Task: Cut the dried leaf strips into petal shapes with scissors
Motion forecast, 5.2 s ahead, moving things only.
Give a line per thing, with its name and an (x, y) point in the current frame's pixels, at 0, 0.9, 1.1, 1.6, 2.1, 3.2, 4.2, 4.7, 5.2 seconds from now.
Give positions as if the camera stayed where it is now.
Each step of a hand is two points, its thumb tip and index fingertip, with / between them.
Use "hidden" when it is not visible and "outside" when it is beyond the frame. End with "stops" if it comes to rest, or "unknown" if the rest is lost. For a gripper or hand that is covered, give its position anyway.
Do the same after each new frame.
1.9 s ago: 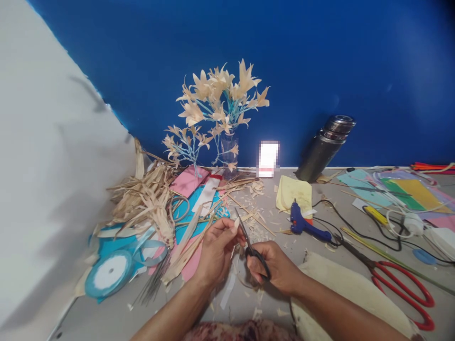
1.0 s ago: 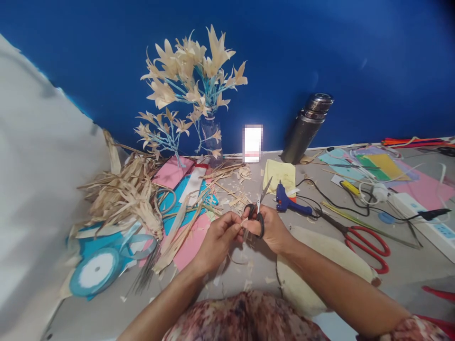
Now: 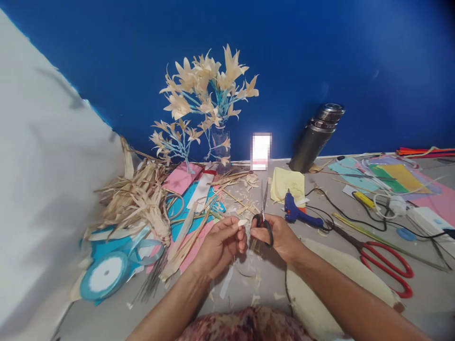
black-handled scissors: (262, 217) (282, 200) (273, 206) (276, 201) (276, 200) (268, 213) (271, 206) stops
short dried leaf strip: hidden hidden hidden hidden hidden (252, 232) (270, 255) stops
left hand: (242, 225)/(239, 231) (230, 185)/(230, 194) (212, 241)/(211, 247) (235, 250)/(239, 257) (249, 247)/(249, 255) (250, 231)/(248, 239) (243, 241)/(247, 245) (228, 211)/(227, 213) (227, 212)/(228, 214)
right hand: (248, 233)/(253, 233) (266, 209)/(269, 211) (260, 215)/(264, 216) (262, 209)/(266, 210) (263, 208)/(266, 211) (255, 224)/(257, 222) (258, 214)/(262, 217) (255, 217)/(261, 217) (255, 218)/(262, 217)

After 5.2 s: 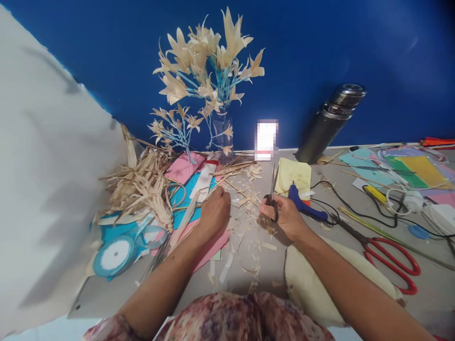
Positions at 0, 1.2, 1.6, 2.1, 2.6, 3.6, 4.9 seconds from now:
small dried leaf piece: hidden (248, 202) (252, 208) (254, 214) (255, 214) (258, 213) (255, 222)
left hand: (228, 202)/(230, 204) (243, 200)/(246, 205) (255, 212)/(249, 215) (255, 211)/(249, 214) (257, 213)/(255, 214) (261, 217)/(257, 223) (253, 222)/(248, 226)
right hand: (256, 209)/(263, 209) (259, 215)/(262, 209) (254, 220)/(258, 214) (256, 217)/(259, 212) (254, 218)/(261, 213) (258, 213)/(262, 208) (268, 217)/(265, 215)

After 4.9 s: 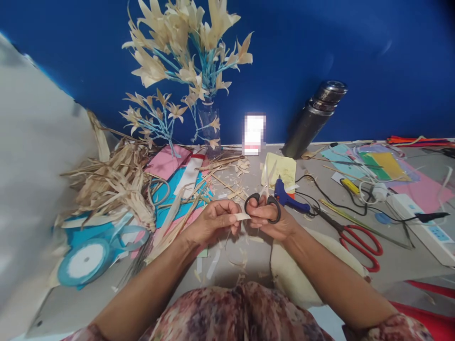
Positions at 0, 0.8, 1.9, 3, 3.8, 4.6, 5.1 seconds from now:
black-handled scissors: (264, 199) (249, 225) (249, 225) (252, 223) (238, 218) stops
small dried leaf piece: (242, 217) (227, 211) (226, 209) (225, 209) (227, 194) stops
left hand: (240, 218)/(235, 222) (223, 207)/(221, 210) (223, 206)/(219, 209) (223, 206)/(219, 208) (230, 198)/(223, 198) (230, 201)/(225, 195) (231, 200)/(225, 195)
right hand: (255, 212)/(253, 210) (257, 241)/(250, 246) (249, 244)/(257, 245) (243, 234)/(262, 237) (232, 229)/(238, 236) (233, 229)/(240, 237) (233, 228)/(242, 240)

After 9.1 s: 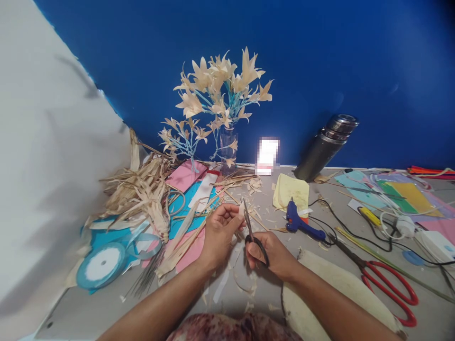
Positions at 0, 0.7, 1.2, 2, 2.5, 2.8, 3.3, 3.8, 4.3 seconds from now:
small dried leaf piece: (241, 209) (240, 210) (241, 210) (237, 212) (237, 212) (238, 213) (240, 213) (248, 222) (243, 223)
right hand: (249, 246)/(252, 263) (243, 249)/(252, 259) (240, 248)/(253, 260) (237, 254)/(253, 261) (240, 251)/(253, 262) (241, 252)/(254, 265) (243, 247)/(254, 263) (247, 241)/(251, 250) (245, 246)/(253, 265)

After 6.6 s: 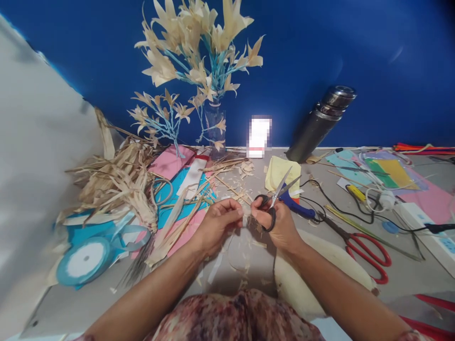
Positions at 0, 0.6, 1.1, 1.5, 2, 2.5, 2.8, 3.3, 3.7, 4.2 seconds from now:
black-handled scissors: (271, 204) (262, 207) (248, 217) (245, 223) stops
small dried leaf piece: (246, 215) (245, 213) (234, 207) (229, 204) stops
left hand: (247, 212)/(241, 215) (246, 207)/(239, 209) (235, 199)/(228, 201) (231, 197)/(226, 198) (232, 198)/(226, 199) (231, 199)/(225, 200) stops
right hand: (252, 211)/(256, 209) (244, 215)/(250, 212) (243, 222)/(244, 238) (241, 230)/(247, 248) (240, 231)/(249, 248) (239, 232)/(250, 248) stops

